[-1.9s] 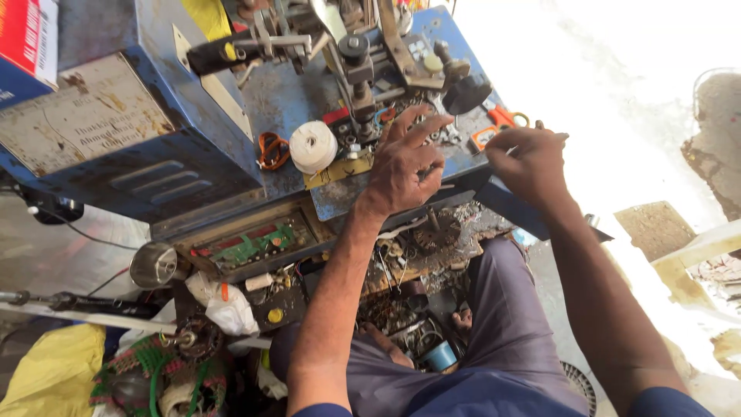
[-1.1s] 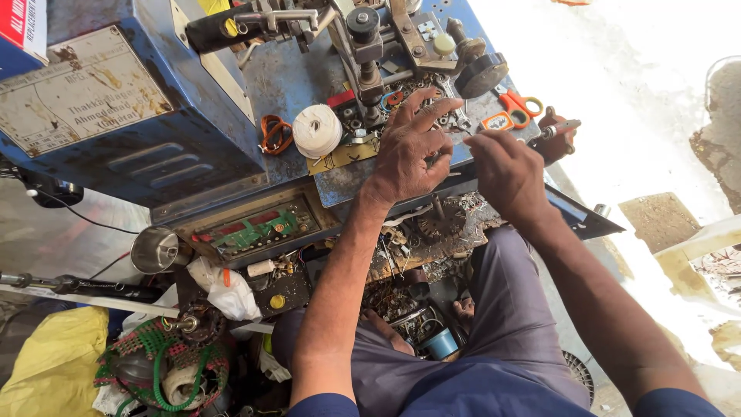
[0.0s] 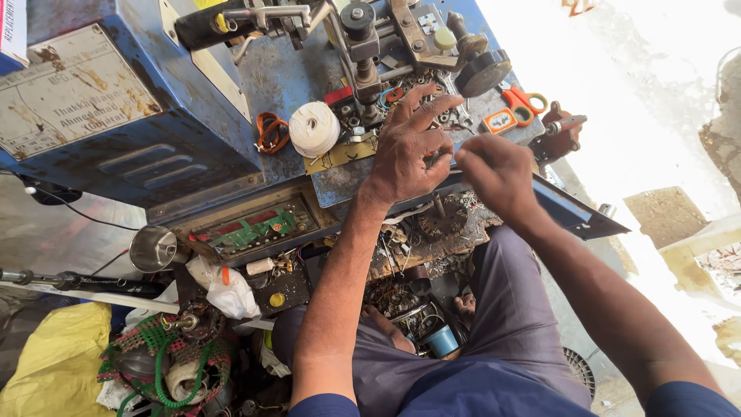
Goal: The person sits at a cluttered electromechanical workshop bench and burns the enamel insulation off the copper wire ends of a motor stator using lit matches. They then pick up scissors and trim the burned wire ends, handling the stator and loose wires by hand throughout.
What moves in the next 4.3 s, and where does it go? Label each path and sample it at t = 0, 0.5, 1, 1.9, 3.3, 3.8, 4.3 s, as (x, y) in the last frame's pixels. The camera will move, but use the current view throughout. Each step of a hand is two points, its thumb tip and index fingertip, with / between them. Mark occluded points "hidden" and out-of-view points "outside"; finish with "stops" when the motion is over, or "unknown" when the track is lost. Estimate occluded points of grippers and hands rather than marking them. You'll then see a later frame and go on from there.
right hand: (461, 154)/(459, 155) (457, 164)/(458, 148) (521, 143)/(515, 146) (471, 151)/(466, 167) (470, 155)/(469, 153) (471, 159)/(463, 180) (464, 155)/(460, 165)

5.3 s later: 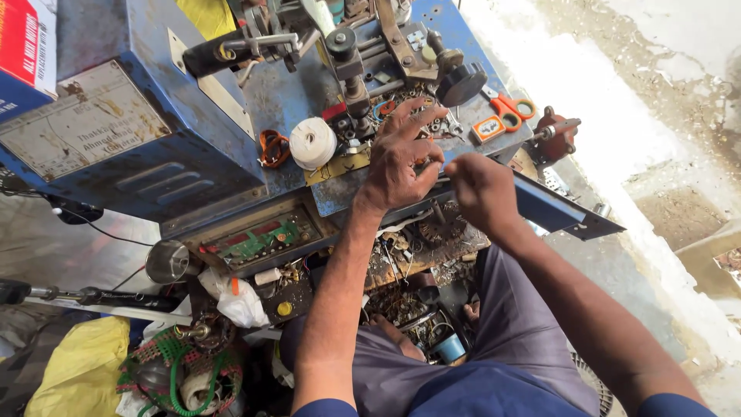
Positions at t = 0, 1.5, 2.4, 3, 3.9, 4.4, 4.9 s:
left hand: (435, 161)/(436, 159) (436, 168)/(436, 165) (449, 187)/(444, 180) (450, 166)/(450, 162) (447, 166)/(448, 169) stops
right hand: (451, 165)/(451, 172) (451, 182)/(453, 186) (459, 187)/(460, 168) (454, 173)/(449, 167) (457, 170)/(459, 163) (479, 154)/(477, 157) (515, 103)/(506, 89)

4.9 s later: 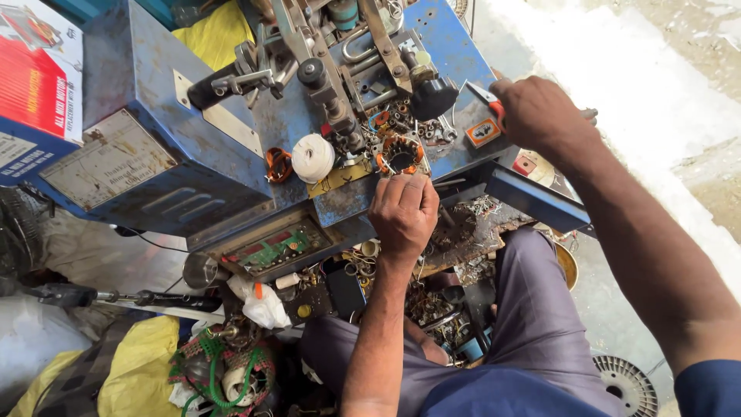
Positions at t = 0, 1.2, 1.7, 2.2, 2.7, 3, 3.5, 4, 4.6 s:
orange-handled scissors: (494, 105) (464, 212) (465, 233) (450, 219) (447, 209) (450, 212) (487, 177) (475, 99) (481, 110)
left hand: (426, 178)/(424, 180) (425, 182)/(421, 178) (420, 188)/(417, 183) (419, 187)/(418, 181) (421, 187)/(423, 179) (421, 189)/(424, 181) (357, 187)/(363, 185) (339, 165)/(334, 153) (414, 177)/(420, 161)
right hand: (509, 109)/(500, 96) (488, 234)/(458, 209) (482, 254)/(459, 227) (472, 237)/(444, 211) (465, 229)/(443, 203) (469, 226)/(445, 202) (495, 186)/(482, 157) (482, 100)/(482, 100) (429, 176)/(435, 166)

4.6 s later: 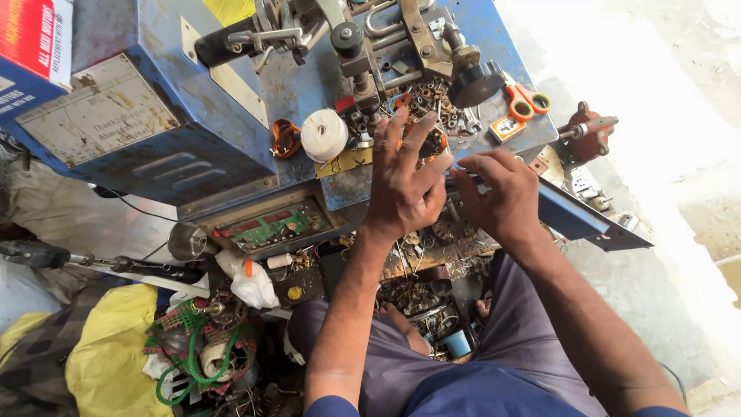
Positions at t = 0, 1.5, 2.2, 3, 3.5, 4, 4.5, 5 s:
left hand: (437, 173)/(447, 157) (451, 169)/(449, 164) (449, 170)/(445, 166) (447, 170)/(444, 167) (440, 168)/(436, 162) (437, 166)/(434, 165) (437, 167)/(435, 165) (442, 168)/(437, 155)
right hand: (453, 173)/(461, 163) (460, 173)/(462, 163) (462, 173)/(458, 162) (456, 170)/(454, 163) (452, 173)/(453, 161) (458, 163)/(454, 153) (453, 167)/(439, 156) (448, 165)/(444, 159)

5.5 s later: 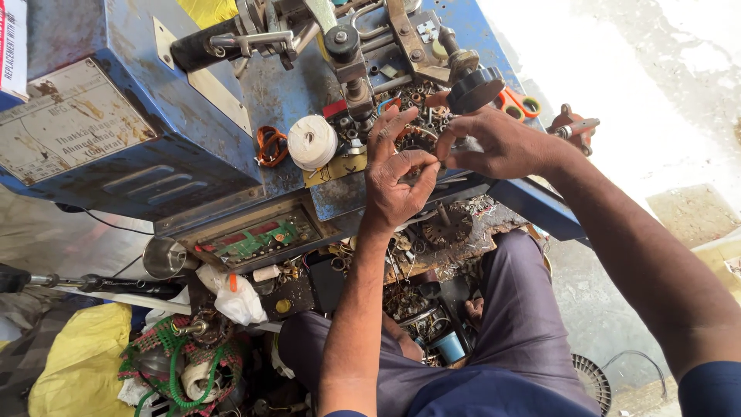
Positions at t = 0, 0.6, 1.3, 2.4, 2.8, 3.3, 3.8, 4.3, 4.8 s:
thin copper wire ends: (440, 161) (440, 163) (434, 161) (434, 158) (436, 159) (444, 159) (453, 154) (453, 149) (447, 155)
left hand: (434, 166)/(434, 163) (432, 168)/(433, 167) (428, 166)/(426, 163) (434, 163)/(428, 162) (427, 166)/(427, 159) (439, 164)/(439, 159) (449, 163)/(449, 158) (452, 156)/(441, 143) (445, 160)/(446, 153)
right hand: (447, 162)/(441, 157) (449, 167)/(440, 157) (449, 163)/(439, 154) (441, 162)/(436, 151) (450, 168)/(443, 152) (453, 159)/(449, 151) (457, 162)/(455, 149) (461, 164)/(455, 152) (453, 163)/(446, 154)

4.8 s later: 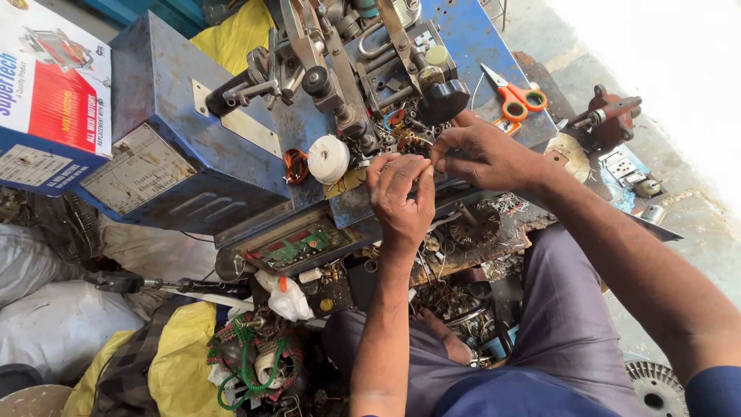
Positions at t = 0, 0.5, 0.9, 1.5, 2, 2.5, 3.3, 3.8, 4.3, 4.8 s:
thin copper wire ends: (433, 163) (432, 165) (433, 164) (435, 164) (444, 161) (440, 158) (437, 159) (432, 160) (430, 159) (440, 137)
left hand: (428, 168)/(426, 163) (432, 170)/(426, 161) (432, 170)/(427, 158) (432, 173)/(430, 165) (439, 173)/(437, 162) (436, 162)/(431, 157) (431, 164)/(427, 162) (429, 162)/(425, 160) (428, 163)/(424, 160) (443, 151)/(440, 139)
right hand: (443, 169)/(438, 161) (442, 165)/(438, 159) (442, 165)/(440, 159) (448, 168)/(442, 162) (450, 166)/(446, 159) (448, 168)/(443, 154) (447, 162)/(438, 150) (441, 162)/(433, 151) (437, 164)/(429, 151) (455, 143)/(449, 131)

